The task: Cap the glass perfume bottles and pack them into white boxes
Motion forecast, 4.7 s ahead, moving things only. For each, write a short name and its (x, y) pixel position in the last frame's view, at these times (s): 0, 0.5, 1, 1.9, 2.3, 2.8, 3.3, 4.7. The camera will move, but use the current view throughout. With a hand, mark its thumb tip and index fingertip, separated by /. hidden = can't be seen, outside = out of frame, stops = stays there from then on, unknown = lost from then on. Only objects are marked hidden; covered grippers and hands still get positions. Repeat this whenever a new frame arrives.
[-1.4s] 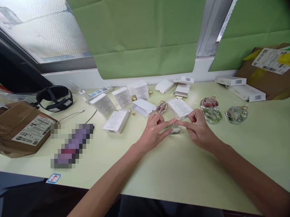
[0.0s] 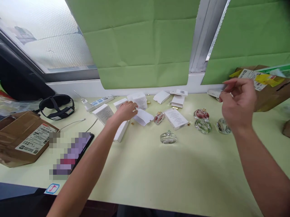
silver bottle cap: hidden hidden hidden (170, 116) (169, 125) (169, 126) (171, 124) (172, 125)
left hand: (136, 111)/(138, 109) (138, 94)/(141, 92) (173, 101)/(172, 97) (174, 121)/(177, 116) (168, 122)/(176, 122) (168, 124)/(176, 123) (172, 126)/(173, 125) (174, 124)/(167, 124)
right hand: (220, 95)/(225, 85) (232, 83)/(237, 72) (232, 79)/(233, 69) (174, 119)/(169, 114) (172, 128)/(165, 121) (173, 130)/(160, 115) (175, 131)/(162, 103) (174, 131)/(160, 105)

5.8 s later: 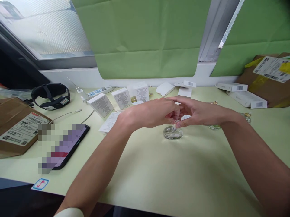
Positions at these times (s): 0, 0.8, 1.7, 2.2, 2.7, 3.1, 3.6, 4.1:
clear glass perfume bottle: (173, 133) (174, 133) (173, 133) (166, 129) (153, 123) stops
silver bottle cap: (177, 118) (175, 123) hidden hidden hidden (153, 115) stops
white perfume box with printed text: (188, 117) (188, 117) (176, 108) (183, 106) (181, 113) (178, 121) stops
plain white inner box liner: hidden (141, 107) (141, 107) (141, 107) (141, 107) (141, 107) (146, 109) (164, 71)
left hand: (178, 121)/(173, 125) (175, 126)/(175, 126) (177, 133)/(178, 126) (165, 131)/(166, 128) (160, 123)/(159, 117) (150, 102)/(151, 99) (145, 108)/(147, 105) (152, 63)/(158, 59)
right hand: (179, 127)/(161, 99) (184, 107)/(176, 96) (174, 117)/(177, 101) (180, 114)/(185, 87) unknown

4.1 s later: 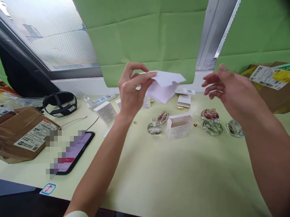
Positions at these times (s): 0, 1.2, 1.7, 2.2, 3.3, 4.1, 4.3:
plain white inner box liner: (163, 86) (206, 128) (218, 107) (209, 100) (195, 98) (190, 105) (189, 106)
left hand: (153, 79)/(158, 74) (191, 129)/(203, 105) (184, 103)/(191, 96) (182, 126)/(177, 113) (171, 119)/(175, 114) (171, 121)/(175, 112) (174, 121)/(178, 110)
right hand: (219, 67)/(205, 80) (199, 122)/(182, 100) (288, 94)/(205, 85) (215, 113)/(211, 106) (199, 108)/(194, 101) (196, 111)/(188, 97) (195, 113)/(185, 98)

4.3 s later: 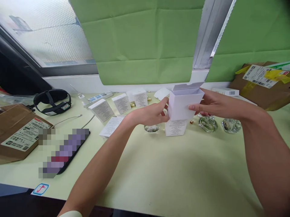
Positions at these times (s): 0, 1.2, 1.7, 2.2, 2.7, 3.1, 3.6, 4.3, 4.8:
left hand: (170, 118)/(174, 108) (167, 114)/(169, 107) (171, 112)/(168, 111) (173, 118)/(175, 107) (174, 117)/(178, 108) (172, 118)/(178, 105) stops
right hand: (191, 109)/(181, 95) (191, 108)/(183, 95) (191, 107)/(183, 100) (190, 106)/(180, 96) (189, 107)/(178, 94) (189, 106)/(179, 96) (187, 106)/(178, 97) (188, 110)/(180, 100) (186, 110)/(180, 101)

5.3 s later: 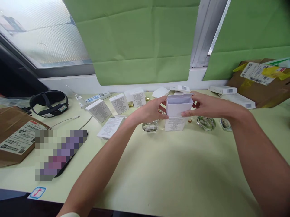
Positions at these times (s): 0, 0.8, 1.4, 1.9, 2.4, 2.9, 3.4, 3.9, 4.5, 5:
clear glass perfume bottle: (150, 126) (150, 126) (150, 126) (150, 126) (150, 126) (150, 126) (150, 126) (150, 126) (164, 112) (186, 105)
silver bottle cap: hidden hidden hidden hidden hidden hidden (150, 119) (148, 119) (168, 99) (194, 89)
plain white inner box liner: (179, 106) (178, 111) stops
left hand: (169, 117)/(176, 103) (169, 117)/(174, 107) (173, 115)/(174, 105) (171, 115)/(177, 106) (171, 115)/(177, 109) (170, 115)/(177, 107) (165, 106)/(167, 101) (148, 130)/(146, 121) (162, 113)/(159, 110) (176, 113)/(175, 104)
right hand: (185, 113)/(179, 104) (181, 111)/(181, 109) (177, 113)/(176, 111) (177, 113)/(177, 114) (175, 111)/(176, 113) (175, 109)/(176, 110) (182, 103)/(180, 97) (186, 96)/(184, 90) (175, 107)/(171, 103) (189, 108)/(189, 101)

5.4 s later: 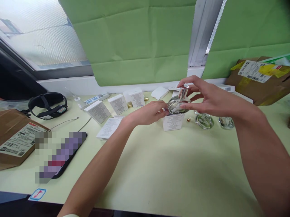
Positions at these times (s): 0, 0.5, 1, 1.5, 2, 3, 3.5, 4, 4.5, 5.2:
clear glass perfume bottle: (178, 105) (174, 108) (174, 110) (174, 112) (174, 113) hidden hidden hidden hidden (174, 116)
silver bottle cap: (184, 92) (181, 97) (178, 100) (177, 102) hidden hidden hidden hidden hidden (174, 115)
left hand: (169, 113)/(168, 116) (167, 116)/(168, 113) (166, 117)/(171, 110) (173, 115)/(171, 111) (172, 117)/(172, 111) (172, 117)/(169, 112) (170, 116)/(169, 112) (170, 117)/(177, 116) (172, 119)/(177, 117) (168, 112)/(175, 106)
right hand: (182, 106)/(177, 89) (177, 109)/(176, 97) (176, 112)/(173, 101) (174, 108)/(172, 105) (174, 106)/(172, 107) (173, 114)/(175, 116) (172, 113)/(175, 119) (185, 107)/(184, 106) (185, 113)/(179, 114) (186, 115)/(183, 118)

